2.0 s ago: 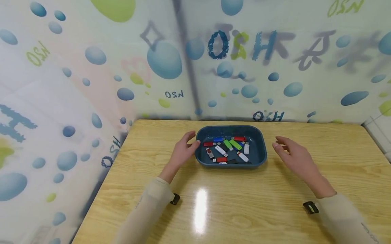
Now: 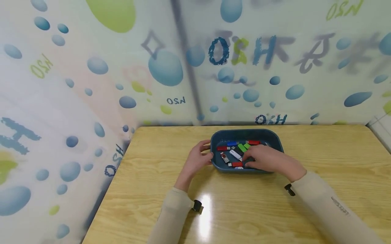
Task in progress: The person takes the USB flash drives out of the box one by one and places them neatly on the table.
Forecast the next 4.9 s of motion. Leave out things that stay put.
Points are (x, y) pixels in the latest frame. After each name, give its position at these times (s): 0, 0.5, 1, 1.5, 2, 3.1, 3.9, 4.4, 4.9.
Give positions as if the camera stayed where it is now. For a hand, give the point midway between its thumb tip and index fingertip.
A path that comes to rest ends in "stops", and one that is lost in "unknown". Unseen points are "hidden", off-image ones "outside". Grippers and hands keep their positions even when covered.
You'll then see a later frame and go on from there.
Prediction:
black USB flash drive: (242, 162) (244, 160) (246, 159) (262, 151) (300, 152) (309, 159) stops
white and lavender USB flash drive: (239, 167) (239, 167) (239, 167) (239, 167) (239, 167) (239, 167) (239, 167) (239, 167) (226, 165)
right hand: (241, 165) (239, 168) (242, 163) (260, 155) (294, 150) (308, 156) (273, 147) (239, 163) (233, 168)

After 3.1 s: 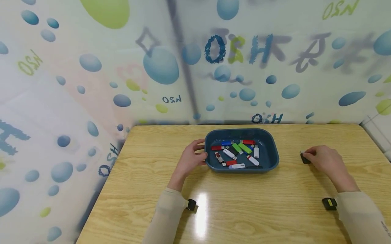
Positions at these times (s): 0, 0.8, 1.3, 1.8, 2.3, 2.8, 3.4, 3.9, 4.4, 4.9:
white and lavender USB flash drive: (237, 166) (237, 166) (237, 166) (231, 167) (233, 165) (236, 160) (257, 147) (281, 145) (305, 146) (316, 153)
right hand: (304, 155) (269, 147) (235, 162) (229, 168) (230, 166) (233, 161) (255, 150) (278, 149) (302, 148) (316, 154)

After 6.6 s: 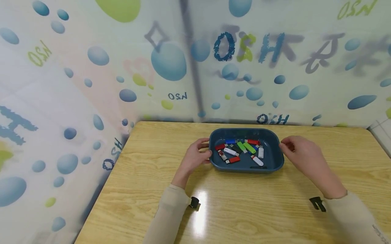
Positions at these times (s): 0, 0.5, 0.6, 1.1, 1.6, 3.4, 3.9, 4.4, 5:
white USB flash drive with red end: (257, 160) (257, 160) (257, 161) (253, 157) (257, 155) hidden hidden (332, 163) hidden
right hand: (278, 147) (253, 156) (252, 158) (251, 162) (254, 158) unknown

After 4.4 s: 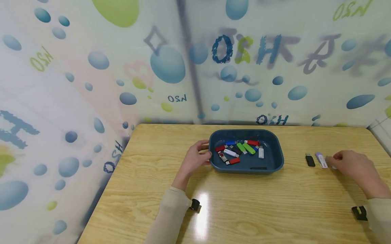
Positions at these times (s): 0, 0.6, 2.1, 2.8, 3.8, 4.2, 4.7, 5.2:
white USB flash drive with metal plug: (261, 152) (261, 152) hidden hidden (271, 146) (288, 148) (318, 144) (336, 146)
right hand: (330, 160) (296, 142) (257, 154) (259, 151) (267, 148) (284, 148) (313, 146) (333, 148)

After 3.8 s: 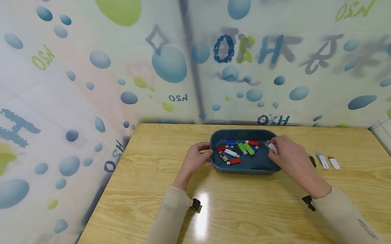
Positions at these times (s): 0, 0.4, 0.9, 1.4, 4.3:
white USB flash drive with metal plug: (272, 146) (290, 148) (319, 145) (337, 147) (345, 162)
right hand: (268, 148) (285, 148) (314, 146) (334, 149) (350, 160)

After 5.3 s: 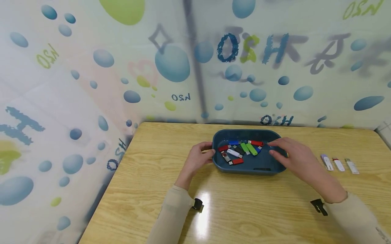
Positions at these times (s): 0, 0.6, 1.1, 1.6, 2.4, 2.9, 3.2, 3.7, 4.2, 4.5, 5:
red USB flash drive: (237, 161) (237, 161) (234, 162) (234, 163) (234, 162) (241, 158) (246, 156) (264, 149) (291, 147) (307, 151) (318, 164)
right hand: (267, 150) (236, 160) (231, 162) (231, 164) (231, 165) (236, 161) (240, 159) (259, 153) (286, 151) (300, 154) (315, 165)

